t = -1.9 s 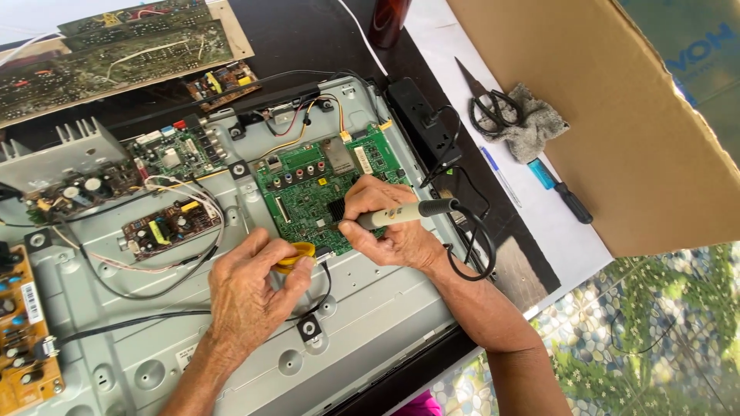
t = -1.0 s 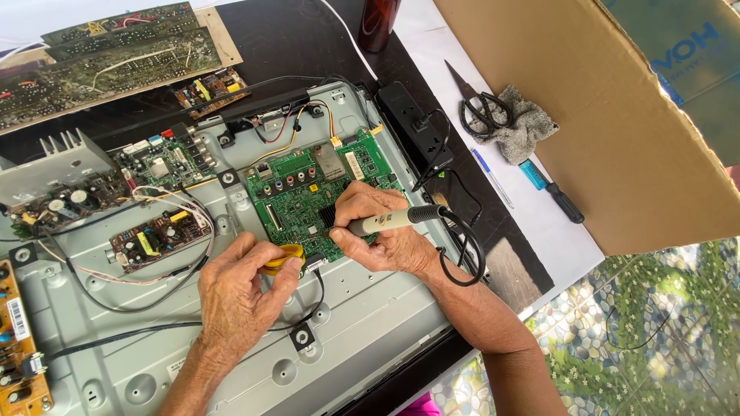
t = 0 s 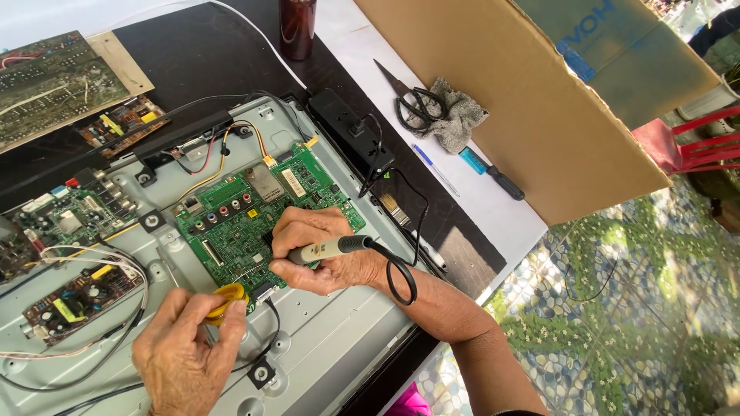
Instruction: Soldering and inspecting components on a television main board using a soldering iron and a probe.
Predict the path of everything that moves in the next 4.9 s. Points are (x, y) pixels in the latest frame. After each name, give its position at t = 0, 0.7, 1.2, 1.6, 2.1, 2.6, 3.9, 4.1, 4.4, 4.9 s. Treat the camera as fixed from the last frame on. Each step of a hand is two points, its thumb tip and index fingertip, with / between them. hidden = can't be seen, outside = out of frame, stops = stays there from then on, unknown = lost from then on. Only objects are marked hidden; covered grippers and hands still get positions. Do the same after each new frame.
soldering iron with cream handle: (320, 251) (329, 246) stops

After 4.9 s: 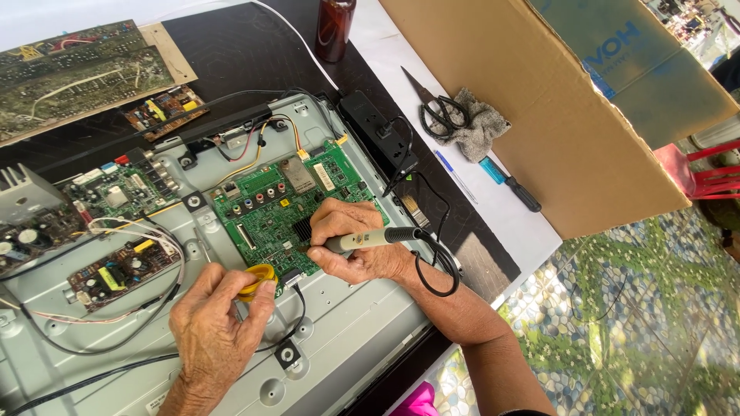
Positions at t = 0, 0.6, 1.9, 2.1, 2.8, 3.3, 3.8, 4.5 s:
soldering iron with cream handle: (363, 238) (367, 238) (376, 231) (379, 233) stops
left hand: (271, 280)/(263, 285) (270, 281)/(262, 285) (280, 288)/(263, 289) (276, 286)/(263, 290) (274, 285)/(259, 290) (277, 289)/(262, 293) (282, 292)/(266, 298) (285, 291)/(266, 298)

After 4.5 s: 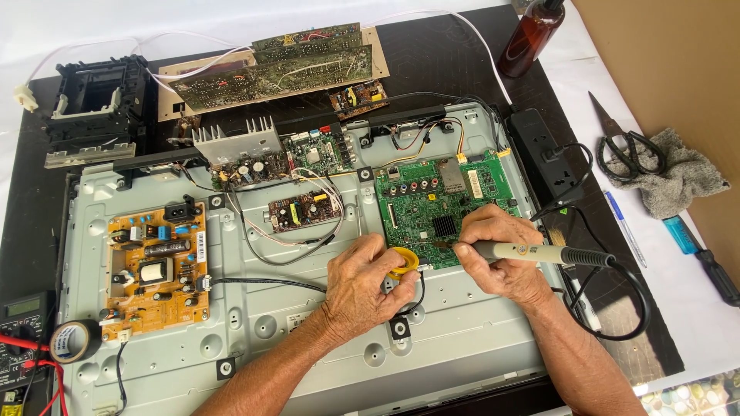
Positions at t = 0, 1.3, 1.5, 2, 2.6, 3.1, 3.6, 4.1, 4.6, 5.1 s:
soldering iron with cream handle: (528, 253) (531, 243) (525, 237) (523, 235) (522, 236) (521, 235) (519, 238) (516, 239) (515, 243) (513, 247)
right hand: (458, 236)/(461, 246) (456, 232)/(461, 239) (457, 233)/(466, 232) (460, 231)/(468, 232) (460, 230)/(467, 232) (462, 232)/(468, 232) (461, 233)/(468, 233) (462, 234)/(468, 234) stops

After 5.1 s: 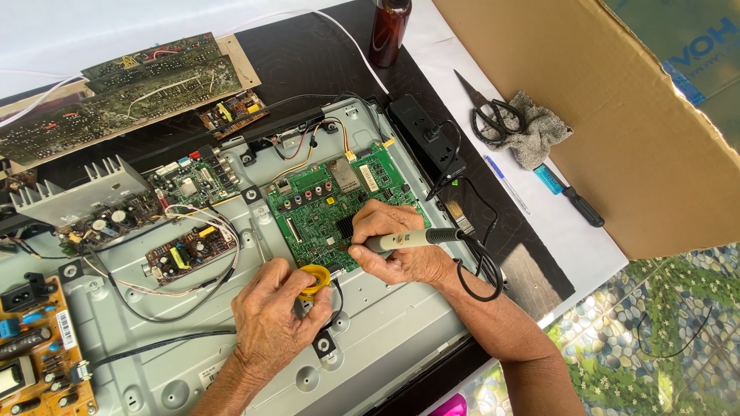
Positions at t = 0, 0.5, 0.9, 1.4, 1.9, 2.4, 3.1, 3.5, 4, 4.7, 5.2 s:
soldering iron with cream handle: (404, 239) (405, 242) (428, 244) (425, 245) (418, 247) (416, 241) (417, 229) (416, 209) (415, 202) stops
right hand: (351, 247)/(358, 243) (348, 250)/(357, 247) (359, 241)/(365, 246) (356, 243)/(363, 248) (352, 245)/(359, 253) (351, 245)/(362, 245) (355, 239)/(363, 239) (355, 227)/(365, 227) (354, 223)/(364, 223) (354, 221)/(365, 220) (356, 220)/(366, 215)

